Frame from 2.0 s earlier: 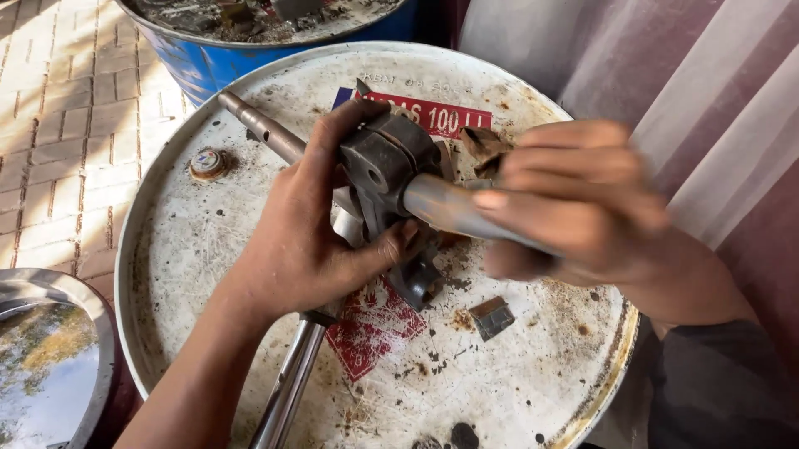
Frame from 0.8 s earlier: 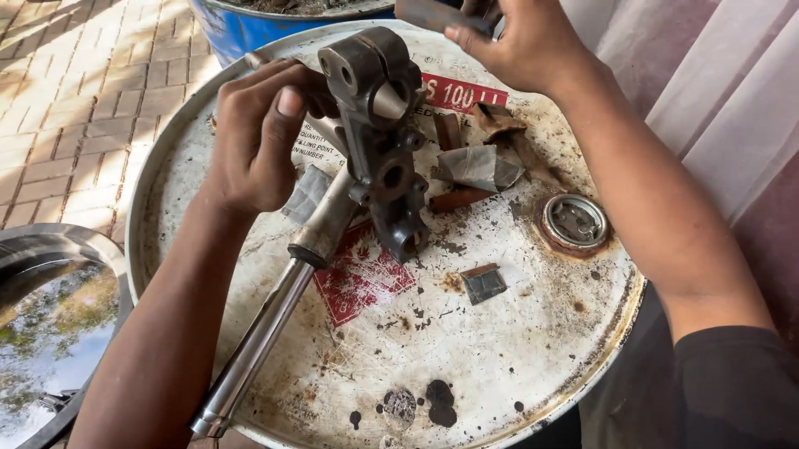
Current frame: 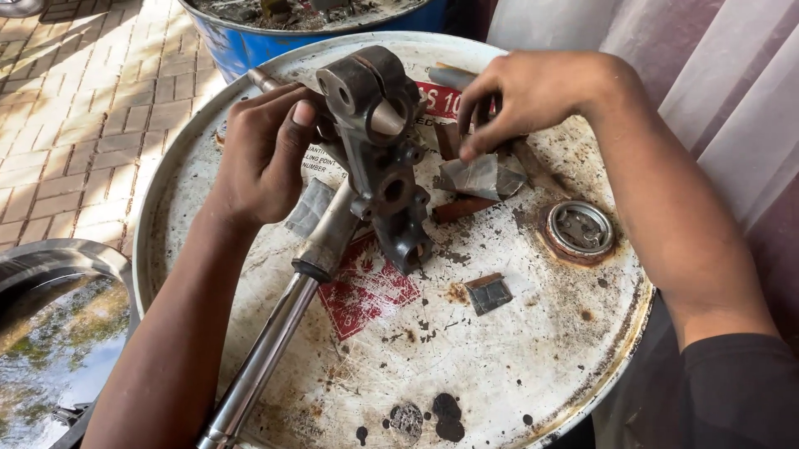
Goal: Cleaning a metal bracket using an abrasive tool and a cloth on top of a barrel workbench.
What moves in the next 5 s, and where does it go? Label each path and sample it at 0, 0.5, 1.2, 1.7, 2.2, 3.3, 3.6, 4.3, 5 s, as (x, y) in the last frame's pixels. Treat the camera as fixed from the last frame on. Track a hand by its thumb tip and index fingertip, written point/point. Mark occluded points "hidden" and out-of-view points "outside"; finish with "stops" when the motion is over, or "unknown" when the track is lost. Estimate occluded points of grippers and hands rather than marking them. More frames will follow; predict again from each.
brown cloth rag: (531, 165) (531, 165) (480, 115) (468, 99) (443, 68) (396, 116) (401, 111) (412, 93) (406, 105)
crumpled gray sandpaper sheet: (481, 177) (457, 177) stops
left hand: (312, 108)/(333, 141) (316, 106)/(323, 148) (322, 107)/(330, 151) (328, 106)/(333, 147) (279, 128)/(266, 46) (355, 145)/(350, 55) (382, 130)/(356, 58) (344, 98)/(350, 60) (365, 100)/(352, 57)
right hand: (462, 158)/(461, 138) (476, 134)/(477, 112) (483, 63)/(480, 67) unknown

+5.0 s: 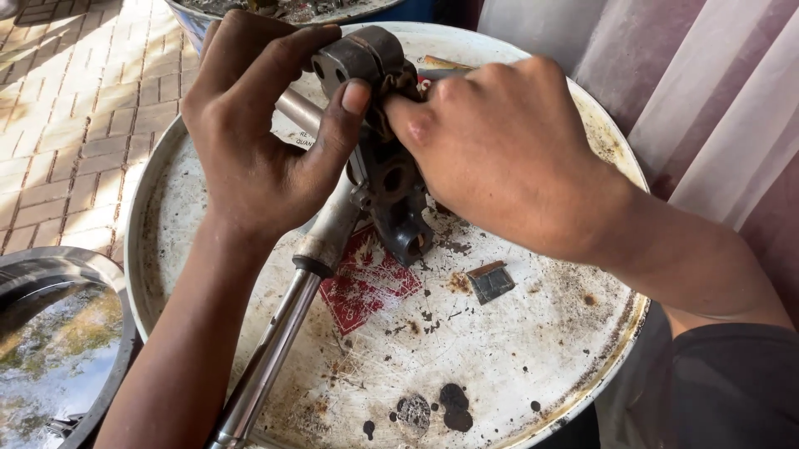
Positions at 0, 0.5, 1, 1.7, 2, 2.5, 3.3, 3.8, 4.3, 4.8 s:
dark metal fork bracket with stem: (378, 150) (369, 156) (377, 152) (375, 144) (372, 136) (370, 109) (383, 108) (369, 91) (364, 76) (363, 64)
brown cloth rag: (397, 90) (401, 115) (396, 97) (554, 88) (544, 24) outside (500, 4) (403, 119) (377, 156) (396, 146)
left hand: (356, 82)/(341, 40) (351, 85)/(338, 38) (357, 83)/(342, 36) (353, 85)/(339, 33) (341, 94)/(335, 30) (312, 96)/(331, 36) (323, 97)/(308, 42) (350, 117)/(315, 52) (342, 94)/(328, 37) (350, 88)/(327, 37)
right hand: (425, 112)/(429, 129) (445, 137)/(462, 149) (411, 148)/(441, 129) (515, 151)/(490, 45) (506, 53)/(448, 19) (488, 42)/outside outside (401, 131)/(398, 98) (381, 187)/(414, 181) (380, 185)/(386, 178)

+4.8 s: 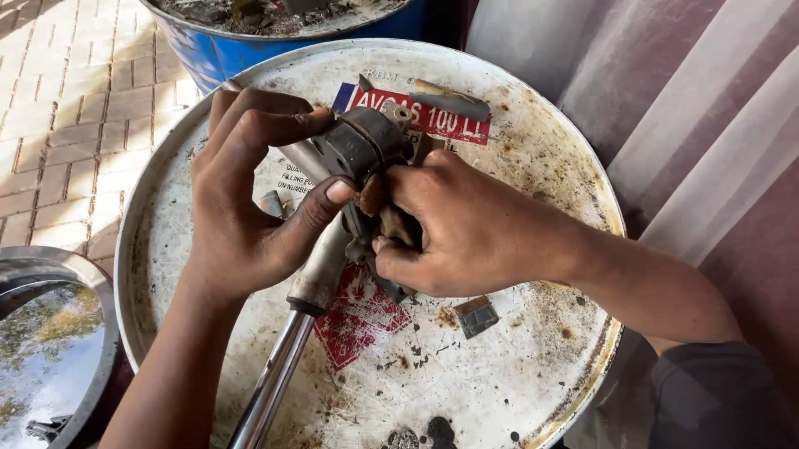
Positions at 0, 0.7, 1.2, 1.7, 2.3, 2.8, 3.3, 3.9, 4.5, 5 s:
dark metal fork bracket with stem: (361, 160) (358, 166) (370, 212) stops
brown cloth rag: (390, 215) (393, 241) (481, 188) (423, 177) (446, 88) (390, 96) (383, 80) (390, 128) (379, 144) (378, 146)
left hand: (350, 189)/(326, 129) (347, 189)/(326, 128) (339, 198)/(322, 133) (368, 114)/(359, 113) (354, 102)/(354, 70) (282, 52)/(302, 72) (286, 50)/(311, 67) (301, 66)/(314, 85) (302, 84)/(318, 92) (287, 84)/(304, 90)
right hand: (374, 252)/(380, 246) (377, 275)/(359, 245) (517, 217)/(451, 127) (501, 213)/(404, 93) (499, 104)/(460, 68) (470, 121)/(456, 156) (408, 164)/(391, 87) (400, 208)/(430, 128) (408, 207)/(427, 137) (419, 193)/(432, 151)

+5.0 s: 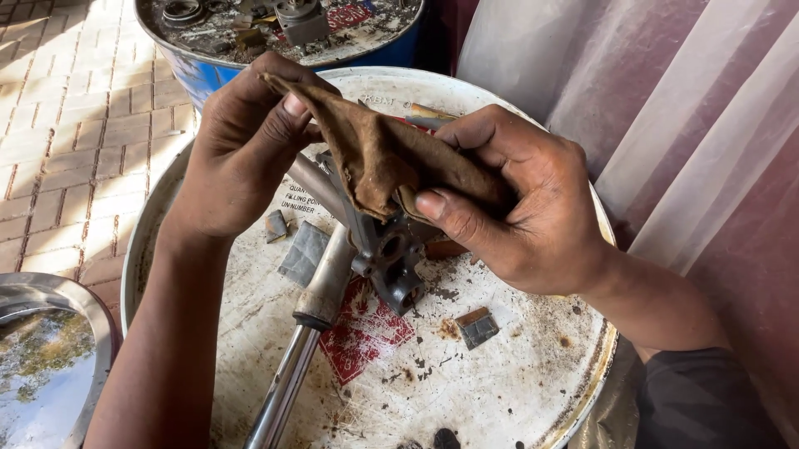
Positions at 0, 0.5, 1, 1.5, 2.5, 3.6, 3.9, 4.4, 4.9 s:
brown cloth rag: (387, 156) (396, 153) (391, 164) (382, 158) (384, 154) (366, 184) (365, 189) (361, 188) (377, 166)
left hand: (305, 102)/(320, 107) (307, 106)/(325, 111) (309, 131)/(328, 124) (318, 139)/(330, 133) (311, 94)/(319, 90) (317, 124)/(315, 96) (326, 120)/(324, 97) (305, 123)/(308, 99) (319, 103)/(321, 90)
right hand: (426, 197)/(437, 159) (437, 187)/(440, 146) (427, 202)/(446, 140) (423, 164)/(434, 118) (412, 198)/(442, 117) (406, 208)/(407, 173) (399, 236)/(408, 199) (401, 233)/(398, 179) (429, 192)/(428, 194)

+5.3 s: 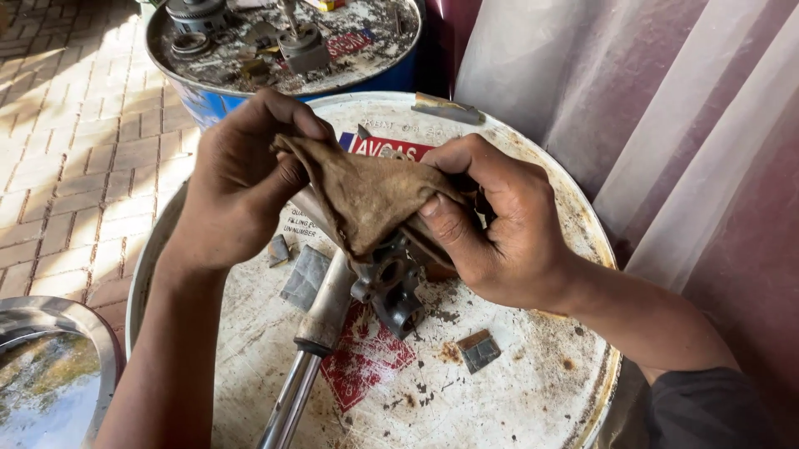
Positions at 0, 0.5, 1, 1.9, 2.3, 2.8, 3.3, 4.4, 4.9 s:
dark metal fork bracket with stem: (385, 272) (385, 272) (385, 272) (385, 272) (385, 272) (385, 272) (385, 272) (380, 233) (361, 228)
brown cloth rag: (368, 193) (375, 198) (372, 159) (374, 177) (362, 158) (275, 126) (283, 95) (418, 213) (399, 256)
left hand: (306, 159)/(317, 133) (323, 203)/(346, 163) (312, 115)/(319, 155) (314, 132)/(318, 161) (284, 111)/(291, 142) (190, 104)/(206, 115) (264, 96)/(291, 111) (348, 161)/(366, 161) (352, 158)/(371, 172)
right hand: (426, 196)/(425, 181) (374, 186)/(380, 180) (386, 206)/(399, 179) (427, 228)/(409, 177) (423, 198)/(414, 147) (451, 179)/(448, 137) (436, 162)/(433, 115) (412, 245)/(406, 188) (363, 308)/(410, 255)

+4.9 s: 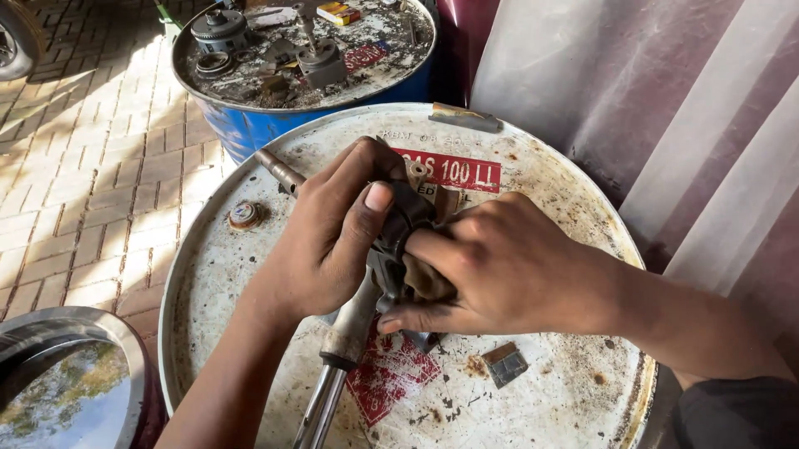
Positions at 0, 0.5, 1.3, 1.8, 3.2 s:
brown cloth rag: (424, 278) (463, 289) (472, 288) (495, 264) (504, 190)
small folded sandpaper square: (504, 364) (504, 364) (504, 364) (500, 347) (510, 337)
left hand: (382, 189)/(397, 197) (378, 186)/(377, 209) (374, 190)/(385, 208) (377, 189)/(384, 205) (384, 189)/(399, 194)
right hand: (389, 332)/(435, 276) (437, 332)/(419, 265) (452, 291)/(416, 254) (474, 257)/(440, 239) (482, 183)/(472, 180)

